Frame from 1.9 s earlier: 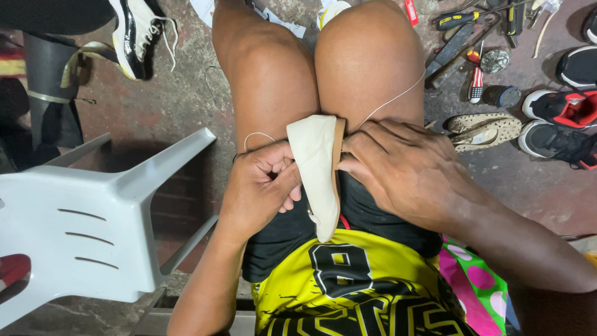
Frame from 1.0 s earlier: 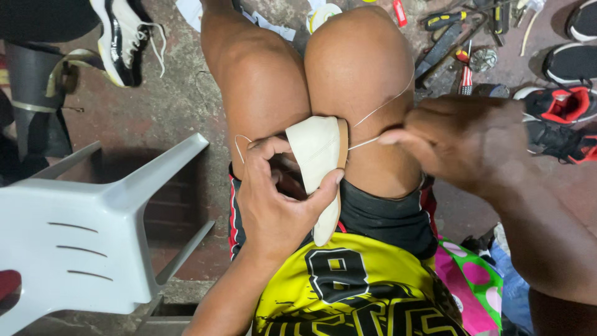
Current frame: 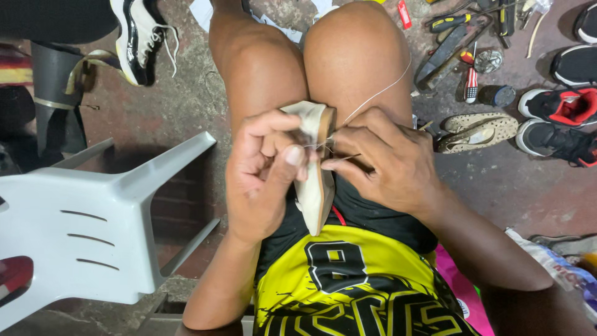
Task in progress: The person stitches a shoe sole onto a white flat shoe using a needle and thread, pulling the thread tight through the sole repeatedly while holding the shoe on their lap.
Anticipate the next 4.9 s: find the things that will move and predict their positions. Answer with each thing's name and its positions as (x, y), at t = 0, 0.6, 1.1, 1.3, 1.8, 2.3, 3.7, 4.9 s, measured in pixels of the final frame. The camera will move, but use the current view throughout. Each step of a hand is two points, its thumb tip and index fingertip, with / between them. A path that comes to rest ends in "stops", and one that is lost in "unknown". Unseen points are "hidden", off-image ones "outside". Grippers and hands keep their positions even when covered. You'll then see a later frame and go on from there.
white flat shoe: (314, 175) (306, 123) (301, 119) (324, 144) (312, 166) (328, 169) (321, 171) (310, 163)
wooden-handled stitching awl: (359, 162) (377, 173) (387, 165) (392, 161) (404, 152) (380, 153) (371, 157) (422, 122)
white thread: (336, 133) (335, 160) (351, 153) (346, 147) (365, 151) (370, 154) (354, 151) (358, 116)
left hand: (296, 152)/(294, 130) (349, 182)/(339, 115) (357, 185)/(329, 112) (360, 179)/(326, 104) (282, 149)/(275, 133) (319, 161)/(320, 138) (311, 168)/(295, 170) (299, 157)/(285, 153)
right hand: (328, 165)/(339, 142) (345, 175)/(353, 167) (528, 76)/(530, 64) (449, 136)/(446, 115) (378, 168)/(386, 111) (330, 176)/(343, 114) (334, 187)/(356, 102) (412, 91)/(399, 107)

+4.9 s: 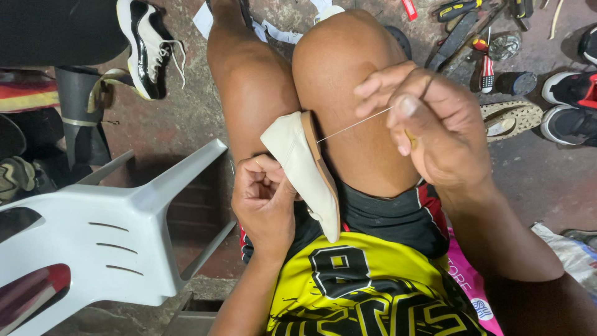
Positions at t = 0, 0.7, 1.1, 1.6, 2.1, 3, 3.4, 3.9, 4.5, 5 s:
white flat shoe: (308, 174) (305, 169) (307, 164) (294, 192) (292, 195) (312, 185) (316, 174) (318, 165) (319, 171) (326, 181)
wooden-handled stitching awl: (410, 138) (379, 131) (364, 128) (331, 157) (300, 183) (337, 153) (344, 146) (341, 144) (368, 140) (389, 147)
white thread: (354, 125) (334, 149) (385, 87) (331, 139) (374, 109) (374, 109) (374, 109) (374, 109) (374, 109) (274, 180)
left hand: (295, 169)/(281, 165) (296, 164)/(281, 176) (309, 169)/(299, 148) (258, 178)/(272, 148) (266, 183)/(276, 162) (288, 186)/(300, 156) (313, 167)/(310, 144) (317, 162)/(314, 130) (312, 163)/(309, 137) (202, 192)/(204, 193)
right hand: (399, 107)/(388, 121) (336, 114)/(348, 129) (340, 118)/(349, 130) (407, 111)/(390, 97) (329, 194)/(304, 177) (367, 163)/(344, 147) (372, 145)/(350, 137) (364, 141)/(347, 137) (345, 147)/(350, 143) (357, 152)/(361, 148)

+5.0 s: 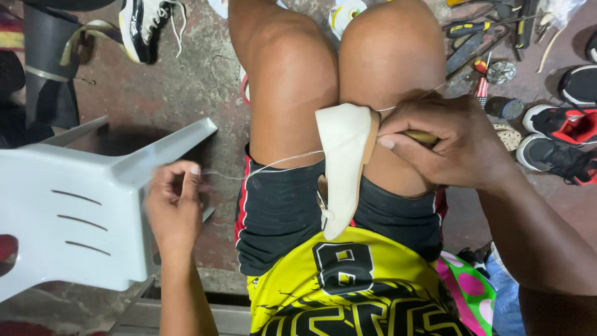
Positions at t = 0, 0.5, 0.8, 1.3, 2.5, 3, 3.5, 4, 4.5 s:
white flat shoe: (344, 166) (330, 164) (327, 162) (324, 165) (327, 161) (339, 158) (326, 117) (339, 163) (331, 177)
wooden-handled stitching awl: (417, 137) (404, 136) (368, 135) (361, 141) hidden hidden hidden (394, 152) (420, 160)
white thread: (275, 162) (290, 159) (291, 158) (399, 89) (399, 96) (386, 128) (384, 134) (357, 146) (341, 142)
left hand: (196, 166)/(197, 167) (258, 162)/(261, 173) (266, 133)/(288, 132) (311, 145)/(319, 139) (312, 141)/(321, 133) (352, 157)/(306, 125) (393, 154)/(389, 133) (330, 143)/(328, 121) (317, 145)/(325, 100)
right hand: (381, 139)/(387, 136) (376, 137)/(373, 129) (379, 137)/(369, 127) (378, 146)/(363, 131) (359, 145)/(388, 122) (414, 123)/(464, 122) (401, 158)/(446, 149) (358, 146)/(367, 128) (376, 162)/(380, 152)

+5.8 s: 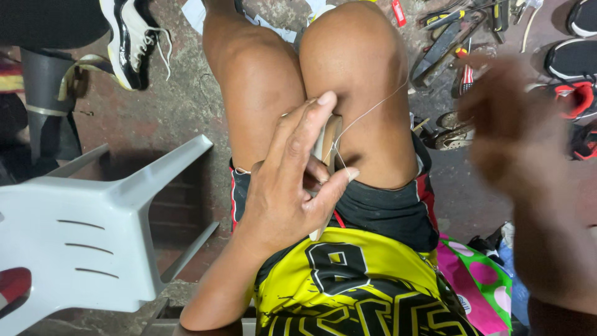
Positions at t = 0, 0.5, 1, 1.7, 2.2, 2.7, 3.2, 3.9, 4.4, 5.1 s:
white flat shoe: (324, 149) (312, 170) (330, 170) (336, 172) (327, 172) (318, 171) (322, 171) (322, 175) stops
wooden-handled stitching awl: hidden hidden (376, 143) (386, 145) (380, 146) (363, 147) (366, 144) (391, 142) (363, 135) hidden
white thread: (341, 138) (365, 142) (373, 141) (311, 166) (288, 154) (267, 168) (263, 158) (247, 142) (349, 138) (403, 79)
left hand: (352, 173)/(324, 99) (271, 151)/(260, 137) (316, 171)/(305, 167) (309, 173)/(305, 167) (269, 158)/(278, 153) (237, 178)/(211, 203) (205, 163)/(187, 153) (312, 161)/(310, 159) (308, 170)/(294, 171) (323, 166)/(315, 156)
right hand: (481, 103)/(473, 98) (398, 147)/(378, 106) (334, 169)/(342, 114) (341, 168)/(347, 114) (332, 169)/(338, 114) (318, 168)/(320, 118) (321, 165)/(328, 113) (349, 187)/(367, 93) (326, 177)/(351, 120) (358, 124)/(366, 142)

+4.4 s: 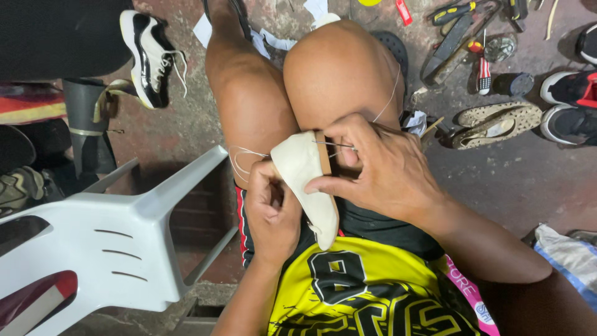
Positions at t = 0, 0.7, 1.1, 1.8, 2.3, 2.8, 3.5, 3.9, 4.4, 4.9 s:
white flat shoe: (311, 186) (315, 185) (313, 180) (299, 206) (296, 200) (299, 196) (323, 187) (324, 179) (309, 183) (332, 186)
wooden-handled stitching awl: (347, 147) hidden hidden (314, 199) (300, 191) (319, 175) (354, 164) (354, 160) (369, 149) (383, 151)
white thread: (336, 149) (378, 93) (378, 91) (342, 149) (342, 149) (342, 149) (342, 149) (342, 149) (342, 149) (225, 219)
left hand: (300, 180)/(286, 182) (313, 177)/(305, 167) (313, 178)/(305, 152) (267, 188)/(286, 155) (274, 188)/(285, 158) (296, 189)/(295, 163) (320, 176)/(322, 152) (326, 173)/(325, 143) (298, 176)/(301, 161) (209, 195)/(201, 184)
right hand: (313, 188)/(334, 132) (337, 138)/(348, 154) (352, 132)/(347, 148) (336, 205)/(319, 194) (326, 201)/(304, 186) (352, 191)/(325, 169) (379, 165)/(359, 157) (366, 164)/(363, 155) (351, 159)/(353, 151) (384, 158)/(377, 151)

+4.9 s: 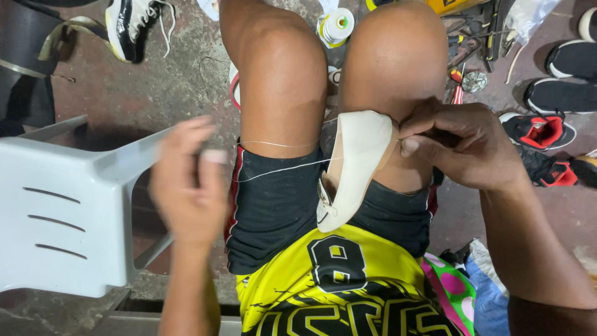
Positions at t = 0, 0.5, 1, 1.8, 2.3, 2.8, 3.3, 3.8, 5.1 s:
white flat shoe: (354, 168) (353, 170) (341, 182) (343, 178) (320, 176) (340, 173) (344, 168) (373, 181) (352, 148)
wooden-handled stitching awl: (410, 140) (421, 146) (384, 160) hidden hidden hidden hidden hidden hidden
white thread: (275, 168) (309, 164) (263, 152) (346, 145) (409, 139) (405, 141) (412, 134) (478, 158) (427, 131)
left hand: (225, 157)/(218, 142) (266, 147)/(276, 157) (329, 162)/(338, 149) (328, 158)/(330, 161) (308, 153)/(318, 151) (343, 161)/(324, 162) (335, 156)/(311, 142) (376, 152)/(382, 145) (380, 192)/(366, 112)
right hand: (410, 147)/(404, 139) (408, 152)/(400, 147) (395, 163)/(386, 154) (393, 165)/(390, 153) (367, 159)/(398, 146) (405, 144)/(436, 143) (438, 140)/(476, 143) (401, 185)/(406, 156) (512, 100)/(544, 68)

